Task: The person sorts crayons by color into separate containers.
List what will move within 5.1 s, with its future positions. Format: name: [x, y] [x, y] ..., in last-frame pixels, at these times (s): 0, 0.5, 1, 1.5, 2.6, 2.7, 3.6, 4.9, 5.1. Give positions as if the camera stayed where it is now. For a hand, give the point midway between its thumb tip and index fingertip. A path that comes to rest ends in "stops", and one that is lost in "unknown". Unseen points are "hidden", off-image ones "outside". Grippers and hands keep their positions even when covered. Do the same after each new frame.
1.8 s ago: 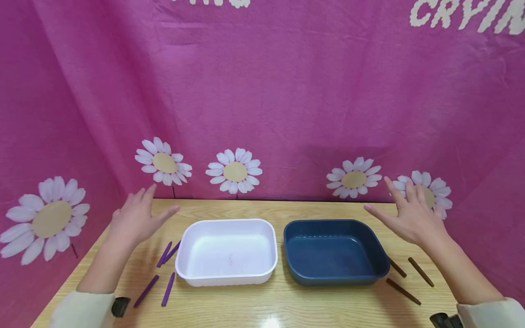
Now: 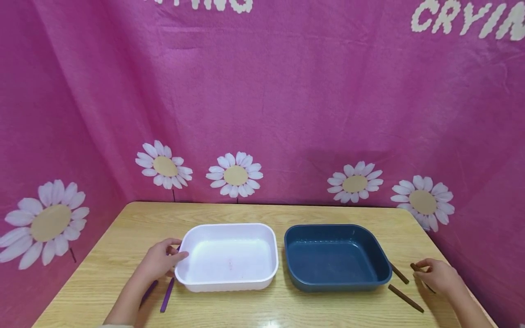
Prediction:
brown crayon: [422, 276] [421, 275] [415, 258] [401, 244] [359, 231] [355, 231] [315, 234] [257, 255] [250, 259]

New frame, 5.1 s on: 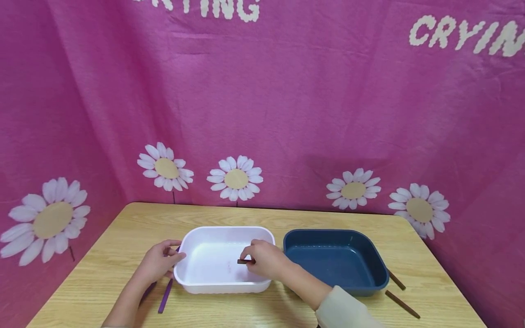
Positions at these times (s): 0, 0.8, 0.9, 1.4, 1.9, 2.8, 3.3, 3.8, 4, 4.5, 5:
brown crayon: [249, 261] [241, 271] [241, 272] [240, 273] [246, 274] stops
right hand: [249, 258] [243, 267] [244, 268] [242, 266] [249, 256] [287, 242] [325, 241] [361, 240] [373, 242] [387, 251] [388, 262]

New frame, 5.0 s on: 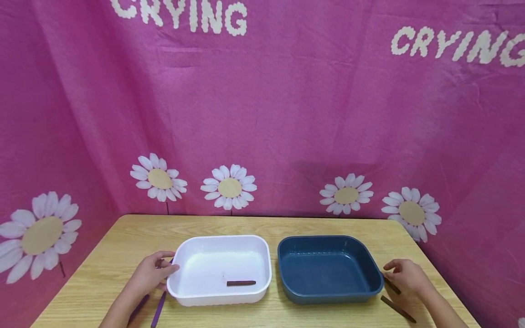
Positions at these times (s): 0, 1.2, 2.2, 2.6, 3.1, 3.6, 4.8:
brown crayon: [390, 283] [390, 282] [379, 250] [370, 247] [349, 245] [332, 243] [275, 252]
right hand: [382, 266] [381, 269] [375, 246] [363, 243] [345, 242] [329, 241] [274, 250]

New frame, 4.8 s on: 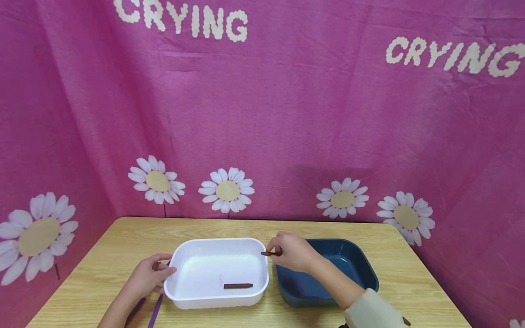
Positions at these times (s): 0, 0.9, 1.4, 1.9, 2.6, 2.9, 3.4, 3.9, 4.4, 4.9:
brown crayon: [272, 254] [236, 274] [234, 279] [235, 283] stops
right hand: [272, 252] [239, 272] [239, 276] [238, 273] [254, 259] [273, 254] [312, 245] [345, 243] [372, 254] [380, 279]

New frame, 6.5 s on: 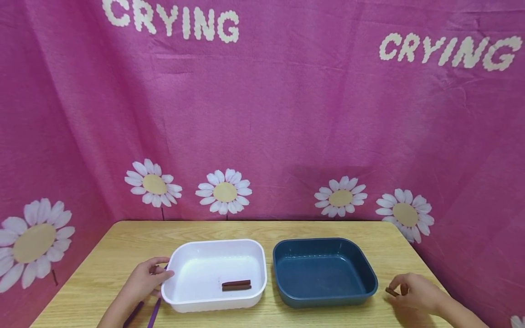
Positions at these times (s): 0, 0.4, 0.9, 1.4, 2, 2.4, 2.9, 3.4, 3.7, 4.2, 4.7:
brown crayon: [396, 295] [397, 283] [382, 272] [359, 263] [326, 257] [306, 255] [282, 259] [255, 266] [243, 268] [233, 276] [235, 280]
right hand: [388, 290] [391, 277] [376, 268] [352, 261] [321, 254] [304, 252] [282, 256] [256, 262] [245, 263] [235, 272] [238, 274]

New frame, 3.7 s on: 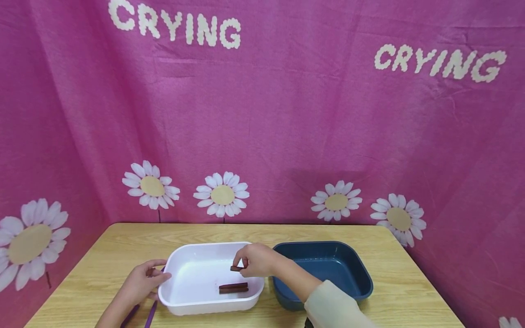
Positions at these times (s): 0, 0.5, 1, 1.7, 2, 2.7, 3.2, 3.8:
brown crayon: [241, 270] [231, 278] [233, 282] stops
right hand: [243, 265] [233, 275] [235, 276] [232, 269] [239, 261] [281, 247] [320, 243] [354, 250]

